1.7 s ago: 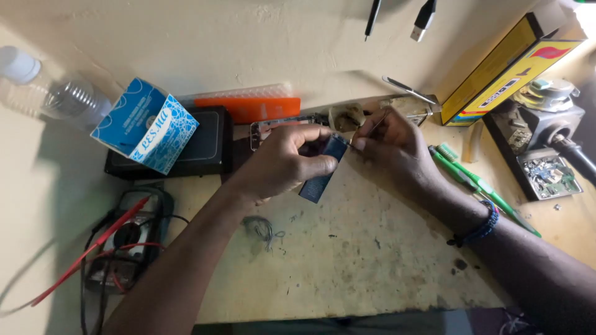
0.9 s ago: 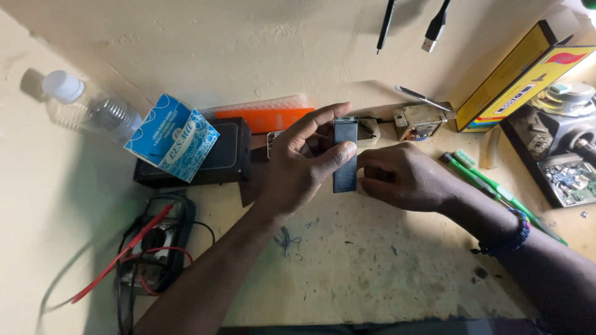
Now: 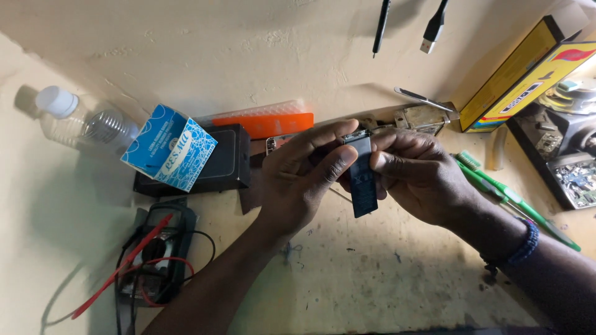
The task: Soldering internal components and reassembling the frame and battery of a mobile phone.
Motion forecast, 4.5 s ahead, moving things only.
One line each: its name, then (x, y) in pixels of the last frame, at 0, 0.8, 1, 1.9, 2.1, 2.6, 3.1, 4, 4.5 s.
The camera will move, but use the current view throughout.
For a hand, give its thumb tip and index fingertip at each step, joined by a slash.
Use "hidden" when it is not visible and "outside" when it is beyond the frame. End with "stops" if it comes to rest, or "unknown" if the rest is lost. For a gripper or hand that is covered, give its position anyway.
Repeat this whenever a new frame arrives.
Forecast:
black phone battery: (360, 175) (360, 177) (360, 177) (351, 186) (339, 211) (348, 226) stops
coil of solder wire: (289, 250) (289, 250) (289, 250) (289, 250) (289, 250) (289, 250) (282, 254) (343, 169) (348, 166)
left hand: (345, 156)/(347, 122) (341, 158)/(351, 130) (343, 159)/(353, 132) (352, 161)/(358, 138) (359, 189)/(370, 173) (370, 201)/(366, 200) (277, 233)/(286, 238) (355, 165)/(353, 162) (350, 166)/(355, 138)
right hand: (374, 161)/(366, 157) (376, 166)/(369, 160) (376, 166)/(369, 163) (371, 178)/(364, 167) (354, 205)/(366, 204) (359, 162)/(357, 164) (358, 161)/(351, 158) (371, 153)/(363, 141) (371, 148)/(368, 141)

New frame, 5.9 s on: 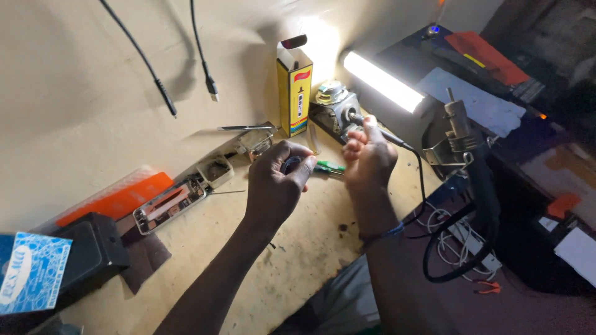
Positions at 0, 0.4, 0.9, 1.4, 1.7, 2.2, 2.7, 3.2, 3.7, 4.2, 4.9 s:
coil of solder wire: (292, 164) (266, 167) (275, 166) (256, 176) (245, 182) (227, 192) (215, 222) (229, 231) (236, 235) stops
soldering iron: (384, 134) (382, 130) (378, 121) (383, 132) (386, 139) (340, 130) (279, 174) (273, 186) (271, 187) (269, 190) (269, 192)
left hand: (313, 160)/(311, 154) (287, 159)/(289, 153) (292, 156)/(293, 152) (397, 142)/(400, 139) (378, 140)/(385, 127) (240, 187)/(245, 182) (229, 220)/(230, 216) (237, 229)/(239, 231) (240, 231)/(248, 231) (238, 232)/(249, 231) (240, 228)/(245, 226)
right hand: (370, 117)/(364, 128) (378, 120)/(374, 122) (363, 112)/(359, 115) (369, 118)/(367, 118) (371, 129)/(373, 123) (348, 124)/(346, 142) (277, 174)/(268, 167) (263, 185)/(261, 184) (258, 182)/(258, 185) (258, 185)/(258, 190) (258, 187)/(255, 191)

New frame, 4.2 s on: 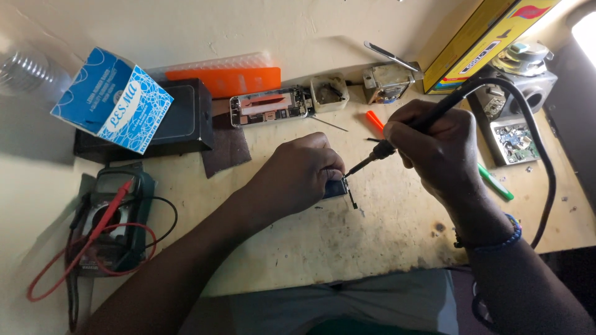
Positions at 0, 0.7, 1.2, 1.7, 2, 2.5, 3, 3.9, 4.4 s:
black phone battery: (332, 189) (332, 189) (332, 189) (332, 189) (332, 189) (332, 189) (332, 189) (319, 164) (325, 165)
coil of solder wire: (332, 173) (332, 173) (331, 173) (330, 172) (328, 169) (324, 163) (322, 159) (315, 147) (316, 150)
soldering iron: (395, 143) (393, 146) (393, 145) (393, 145) (393, 147) (393, 145) (396, 143) (403, 130) (394, 132)
left hand: (334, 170)/(343, 175) (340, 167)/(344, 168) (339, 168)/(345, 165) (339, 169)/(347, 165) (340, 168)/(348, 165) (338, 164)/(345, 160) (332, 161)/(339, 161) (322, 157)/(331, 137) (328, 155)/(330, 148)
right hand: (391, 132)/(388, 138) (388, 134)/(384, 137) (387, 131)/(385, 136) (386, 130)/(385, 140) (384, 132)/(384, 138) (387, 131)/(386, 138) (389, 126)/(386, 135) (404, 119)/(404, 127) (392, 119)/(394, 131)

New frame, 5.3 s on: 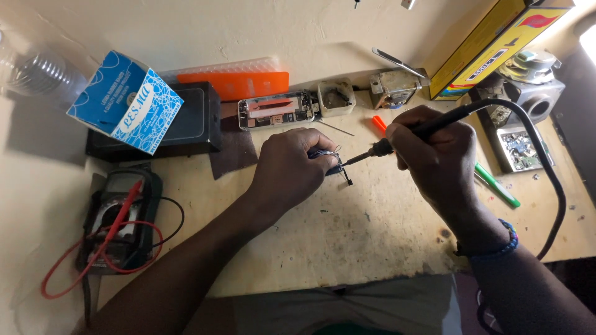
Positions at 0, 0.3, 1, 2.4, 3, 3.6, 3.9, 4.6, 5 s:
right hand: (396, 133)/(392, 145) (396, 135)/(391, 144) (395, 131)/(389, 137) stops

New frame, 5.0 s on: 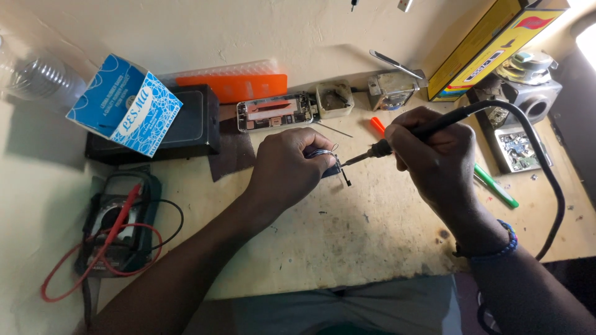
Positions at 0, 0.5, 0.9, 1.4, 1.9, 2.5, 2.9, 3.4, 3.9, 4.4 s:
black phone battery: (331, 170) (331, 170) (329, 171) (323, 188) stops
coil of solder wire: (320, 153) (320, 152) (319, 151) (313, 139) (320, 144) (314, 140) (323, 148) (318, 150) (312, 153) (312, 153)
soldering iron: (392, 143) (392, 144) (393, 143) (402, 137) (415, 128) (441, 110) (464, 103) (595, 157) (570, 135) (563, 116)
left hand: (325, 155)/(332, 148) (325, 156)/(332, 147) (324, 154)/(331, 145) (319, 146)/(321, 143) (331, 146)/(329, 147) (328, 141)/(319, 145) (330, 147)/(315, 131) (414, 148)/(408, 147) (427, 138)/(422, 142) (374, 100)/(371, 105)
right hand: (392, 129)/(386, 135) (392, 130)/(385, 138) (394, 129)/(386, 136) (399, 124)/(394, 128) (414, 115)/(412, 125) (445, 100)/(448, 111) (474, 92)/(478, 109) outside outside/(581, 119) (522, 133)/(535, 127)

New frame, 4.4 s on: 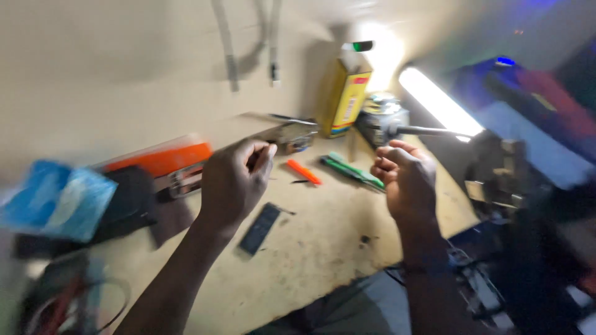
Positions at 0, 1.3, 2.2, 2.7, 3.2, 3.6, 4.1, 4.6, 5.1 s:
open phone frame: (187, 181) (197, 177) (210, 182) (225, 163) (196, 151) (186, 146) (192, 148) stops
small black flex strip: hidden hidden hidden hidden (230, 130) (249, 130) (280, 130) hidden hidden
left hand: (269, 151)/(269, 154) (203, 194)/(190, 176) (220, 181)/(209, 177) (214, 155)/(205, 148) (180, 141)/(192, 148) (167, 136)/(179, 143) (174, 139)/(187, 142) (181, 141)/(195, 149) (179, 137)/(187, 149)
right hand: (381, 150)/(390, 143) (254, 160)/(250, 157) (220, 155)/(222, 147) (234, 141)/(227, 129) (248, 128)/(242, 125) (260, 140)/(251, 129) (285, 133)/(278, 126) (278, 169)/(267, 170) (258, 232)/(239, 223)

